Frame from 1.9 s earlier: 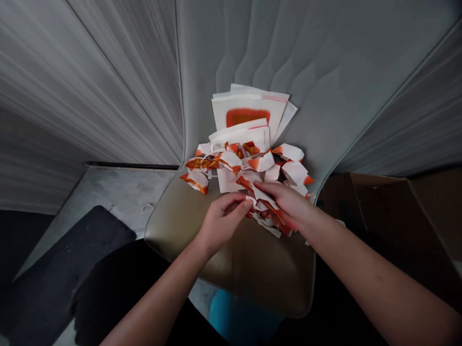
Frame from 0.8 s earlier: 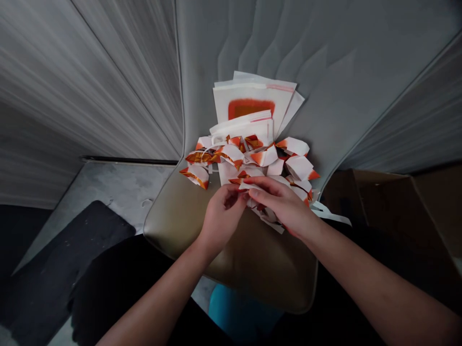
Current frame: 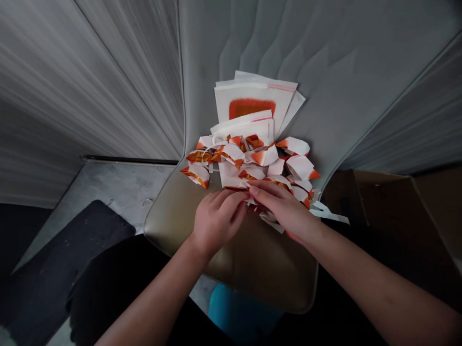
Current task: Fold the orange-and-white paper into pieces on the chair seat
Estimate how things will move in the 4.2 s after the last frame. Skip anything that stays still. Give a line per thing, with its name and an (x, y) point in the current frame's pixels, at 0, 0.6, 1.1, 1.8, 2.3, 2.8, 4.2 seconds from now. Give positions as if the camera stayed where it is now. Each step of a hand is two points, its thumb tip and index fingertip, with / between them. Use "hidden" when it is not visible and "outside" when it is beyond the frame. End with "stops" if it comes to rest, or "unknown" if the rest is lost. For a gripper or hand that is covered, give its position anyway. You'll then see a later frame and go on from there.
folded orange-and-white paper piece: (247, 192) (247, 192) (248, 192) (249, 195) (247, 190) (250, 183) (245, 188)
left hand: (242, 201)/(246, 197) (244, 198)/(243, 198) (243, 199)/(245, 196) (246, 203)/(244, 199) (242, 197)/(241, 193) (248, 196)/(244, 194) (242, 197)/(240, 190)
right hand: (246, 186)/(239, 186) (248, 185)/(244, 188) (249, 182)/(242, 192) (251, 183)/(242, 193) (249, 190)/(236, 194) (247, 190)/(246, 199) (247, 195)/(242, 197)

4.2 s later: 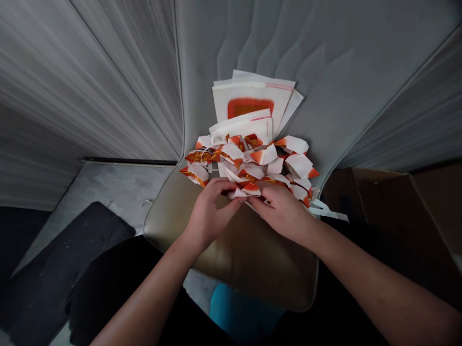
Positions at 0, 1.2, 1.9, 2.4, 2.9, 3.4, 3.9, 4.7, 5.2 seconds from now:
left hand: (241, 197)/(239, 190) (243, 196)/(240, 195) (246, 198)/(241, 197) (246, 198)/(243, 201) (241, 194)/(238, 196) (242, 195)/(237, 199) (240, 191)/(239, 196) (245, 197)/(240, 191) (242, 211)/(241, 190)
right hand: (247, 195)/(241, 197) (250, 196)/(243, 200) (250, 199)/(243, 204) (250, 201)/(238, 202) (248, 196)/(248, 204) (250, 192)/(255, 205) (249, 192)/(251, 201) (249, 189)/(252, 182) (244, 195)/(243, 190)

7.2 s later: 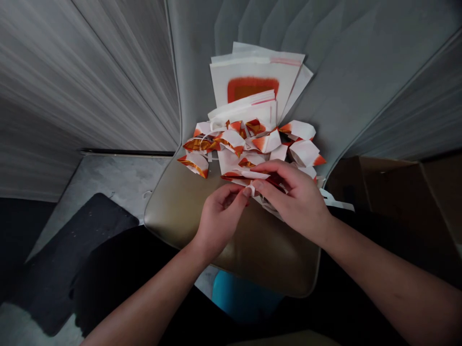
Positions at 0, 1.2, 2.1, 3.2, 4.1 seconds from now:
left hand: (251, 188)/(252, 195) (245, 195)/(250, 192) (238, 194)/(241, 189) (239, 188)/(241, 187) (246, 190)/(246, 197)
right hand: (254, 180)/(250, 171) (252, 185)/(246, 170) (253, 186)/(238, 174) (249, 183)/(241, 177) (248, 182)/(255, 197)

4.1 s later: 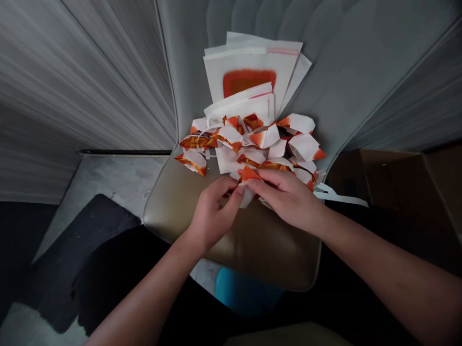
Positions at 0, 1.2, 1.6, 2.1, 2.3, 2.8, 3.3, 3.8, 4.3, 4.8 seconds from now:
folded orange-and-white paper piece: (247, 185) (243, 185) (248, 186) (250, 189) (250, 192) (252, 194) (253, 201) (248, 191) (237, 182) (238, 180)
left hand: (244, 187)/(245, 194) (243, 180)/(240, 186) (242, 188)/(230, 209) (250, 193)/(237, 211) (251, 195)/(238, 212) (260, 202)/(242, 217) (263, 207)/(248, 224) (252, 191)/(235, 212) (240, 178)/(243, 193) (237, 176)/(242, 194)
right hand: (246, 179)/(253, 195) (240, 179)/(254, 192) (243, 179)/(255, 190) (248, 173)/(263, 190) (247, 174)/(263, 189) (240, 184)/(265, 195) (241, 183)/(250, 193) (243, 180)/(263, 195) (241, 181)/(238, 182) (239, 184)/(239, 187)

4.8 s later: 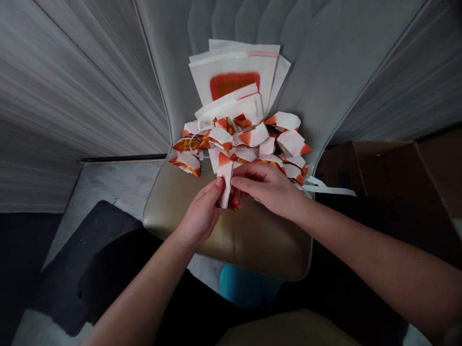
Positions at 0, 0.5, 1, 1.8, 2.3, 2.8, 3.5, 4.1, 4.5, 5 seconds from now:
folded orange-and-white paper piece: (225, 179) (229, 181) (231, 178) (234, 175) (235, 177) (232, 177) (234, 179) (233, 178) (231, 185) (233, 186)
left hand: (224, 175)/(232, 192) (229, 178)/(231, 197) (228, 185)/(218, 176) (229, 192)/(228, 175) (227, 189)/(231, 168) (223, 190)/(228, 166) (227, 188)/(234, 175) (226, 190)/(229, 169) (223, 194)/(226, 169) (225, 195)/(221, 162)
right hand: (225, 182)/(226, 185) (235, 184)/(231, 188) (236, 187)/(238, 192) (237, 185)/(244, 192) (239, 188)/(238, 191) (239, 182)/(242, 186) (235, 183)/(239, 184) stops

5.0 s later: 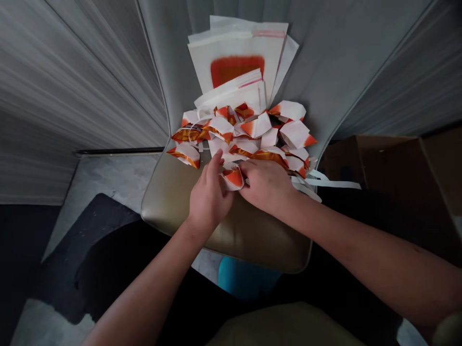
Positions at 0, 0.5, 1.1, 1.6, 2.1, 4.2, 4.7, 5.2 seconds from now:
folded orange-and-white paper piece: (232, 178) (230, 179) (233, 180) (239, 178) (238, 190) hidden hidden hidden
left hand: (225, 187)/(221, 153) (225, 184)/(220, 151) (226, 186)/(230, 173) (221, 185)/(216, 156) (219, 175)/(220, 177) (241, 46)/(227, 19) (241, 24)/(232, 10) (239, 30)/(228, 32)
right hand: (237, 175)/(238, 177) (236, 176)/(237, 177) (240, 178)/(235, 178) (241, 174)/(233, 168) (235, 186)/(228, 175) unknown

